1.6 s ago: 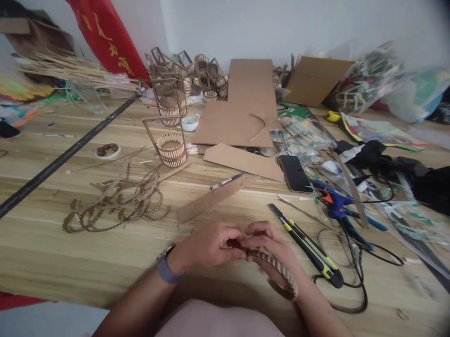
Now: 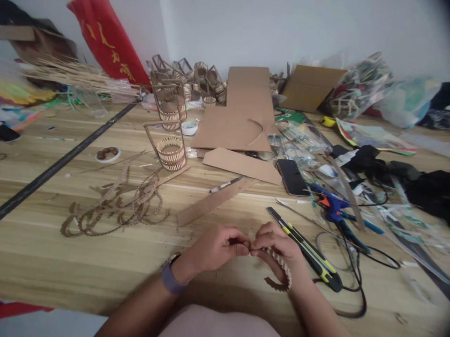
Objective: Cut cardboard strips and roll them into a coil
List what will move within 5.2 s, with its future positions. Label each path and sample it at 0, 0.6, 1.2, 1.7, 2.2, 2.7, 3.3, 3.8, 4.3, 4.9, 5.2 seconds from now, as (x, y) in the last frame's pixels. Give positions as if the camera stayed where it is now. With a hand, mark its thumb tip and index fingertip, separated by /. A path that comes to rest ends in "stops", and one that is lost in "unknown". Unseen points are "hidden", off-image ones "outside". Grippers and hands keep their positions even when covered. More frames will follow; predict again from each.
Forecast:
corrugated cardboard strip: (276, 258) (267, 253) (260, 264) (273, 247) (282, 257) (263, 253) (251, 267) (274, 262) (278, 256) (266, 262) (267, 270)
right hand: (248, 250)/(250, 250) (245, 245)/(251, 250) (245, 249)/(250, 250) (249, 253)/(247, 239) (259, 254)/(257, 251) (246, 249)/(245, 239) (239, 246)/(248, 251) (249, 251)/(249, 251) (257, 251)/(254, 250) (241, 250)/(247, 252) (243, 254)/(248, 257)

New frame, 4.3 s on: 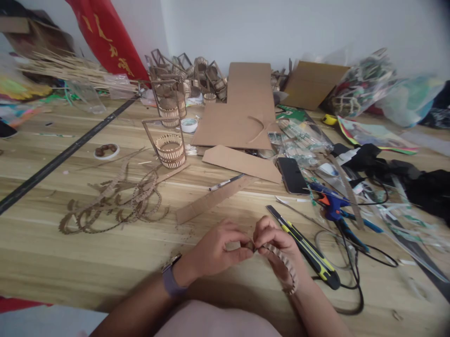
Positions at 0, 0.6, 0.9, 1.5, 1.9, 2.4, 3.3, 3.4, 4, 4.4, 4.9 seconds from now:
corrugated cardboard strip: (276, 254) (265, 259) (265, 267) (274, 256) (268, 254) (272, 259) (277, 264) (273, 261) (271, 259) (265, 254) (265, 265)
left hand: (259, 253)/(255, 255) (245, 247)/(242, 248) (245, 250)/(243, 250) (259, 256)/(261, 246) (259, 251)/(253, 250) (255, 255)/(253, 252) (261, 263)/(264, 255) (259, 259)/(260, 252) (254, 260)/(255, 259) (251, 279)/(248, 275) (246, 279)/(242, 271)
right hand: (256, 249)/(253, 248) (240, 248)/(246, 249) (241, 252)/(247, 255) (253, 256)/(250, 250) (253, 249)/(252, 247) (245, 249)/(247, 241) (252, 260)/(249, 258) (251, 259)/(246, 251) (252, 253)/(251, 252) (247, 268)/(241, 259) (242, 272)/(234, 260)

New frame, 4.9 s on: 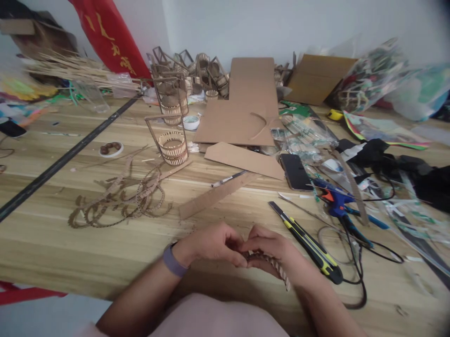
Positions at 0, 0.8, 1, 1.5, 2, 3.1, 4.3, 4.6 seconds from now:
corrugated cardboard strip: (267, 259) (260, 245) (251, 244) (254, 243) (263, 255) (263, 245) (234, 260) (240, 255)
left hand: (249, 272)/(244, 264) (251, 224)/(246, 233) (245, 217)/(243, 226) (253, 240)/(245, 247) (257, 275)/(252, 275) (257, 241)/(254, 245) unknown
right hand: (245, 266)/(237, 255) (252, 240)/(251, 243) (249, 244)/(244, 246) (255, 241)/(256, 248) (248, 266)/(250, 262) (251, 243)/(251, 239) (234, 268)/(225, 263) (239, 259)/(232, 255)

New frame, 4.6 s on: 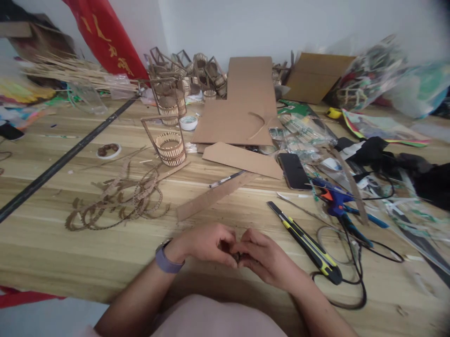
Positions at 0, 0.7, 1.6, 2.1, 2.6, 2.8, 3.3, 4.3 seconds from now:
corrugated cardboard strip: (238, 256) (242, 233) (229, 249) (245, 247) (240, 236) (238, 241) (243, 233) (243, 226)
left hand: (240, 272)/(233, 263) (244, 231)/(239, 234) (231, 262)/(220, 257) (248, 256)/(247, 251) (245, 236)/(236, 243) (244, 247)/(234, 251) (247, 239)/(248, 225) (248, 233)/(248, 221)
right hand: (236, 260)/(229, 256) (253, 237)/(248, 241) (233, 256)/(221, 250) (241, 248)/(236, 240) (245, 241)/(244, 244) (242, 246)/(243, 248) (242, 239)/(239, 231) (249, 230)/(252, 236)

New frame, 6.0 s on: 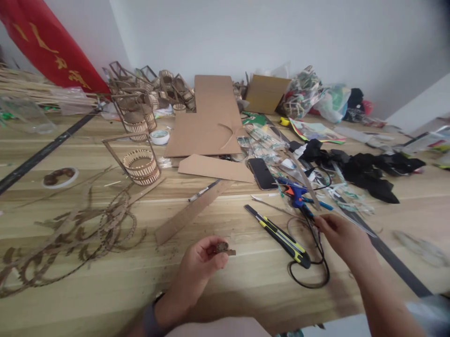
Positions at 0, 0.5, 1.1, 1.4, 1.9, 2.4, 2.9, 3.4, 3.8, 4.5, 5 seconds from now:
corrugated cardboard strip: (223, 249) (224, 251) (224, 251) (224, 249) (226, 250) (221, 245) (221, 243) (222, 246) (222, 246) (220, 244) (217, 242)
black scissors: hidden hidden hidden (226, 162) (224, 162) (245, 161) (263, 252) (257, 258) (256, 257) (249, 249) (236, 253)
tapered cardboard piece: (214, 168) (214, 168) (214, 168) (207, 172) (213, 181) stops
left hand: (231, 256)/(226, 245) (231, 258)/(226, 247) (230, 257)/(228, 247) (228, 256)/(228, 246) (230, 257)/(229, 246) (226, 250)/(224, 240) (225, 252)/(224, 239) (225, 255)/(225, 241) (227, 256)/(225, 242) (227, 252)/(225, 241) (224, 247)/(223, 237)

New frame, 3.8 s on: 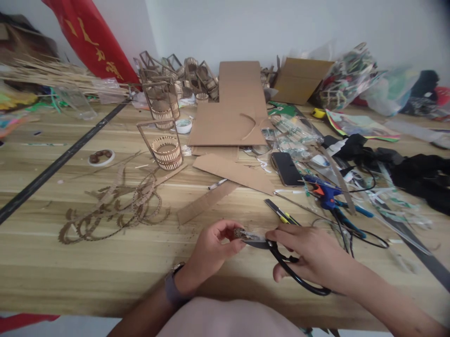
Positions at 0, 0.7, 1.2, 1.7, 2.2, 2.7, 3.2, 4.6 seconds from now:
corrugated cardboard strip: (240, 234) (239, 232) (237, 229) (239, 233) (243, 239) (242, 240) (243, 242) (224, 235)
black scissors: (278, 249) (268, 241) (257, 240) stops
left hand: (246, 243)/(243, 231) (248, 240)/(244, 229) (244, 235)/(243, 226) (244, 238)/(246, 229) (246, 244)/(250, 238) (247, 247)/(253, 243) (250, 251)/(255, 245) (226, 239)/(230, 233)
right hand: (268, 274)/(262, 242) (273, 247)/(259, 231) (249, 236)/(242, 230) (251, 238)/(244, 237) (254, 241)/(249, 244) (277, 221)/(274, 226) (260, 206)/(257, 205) (243, 149)/(243, 141)

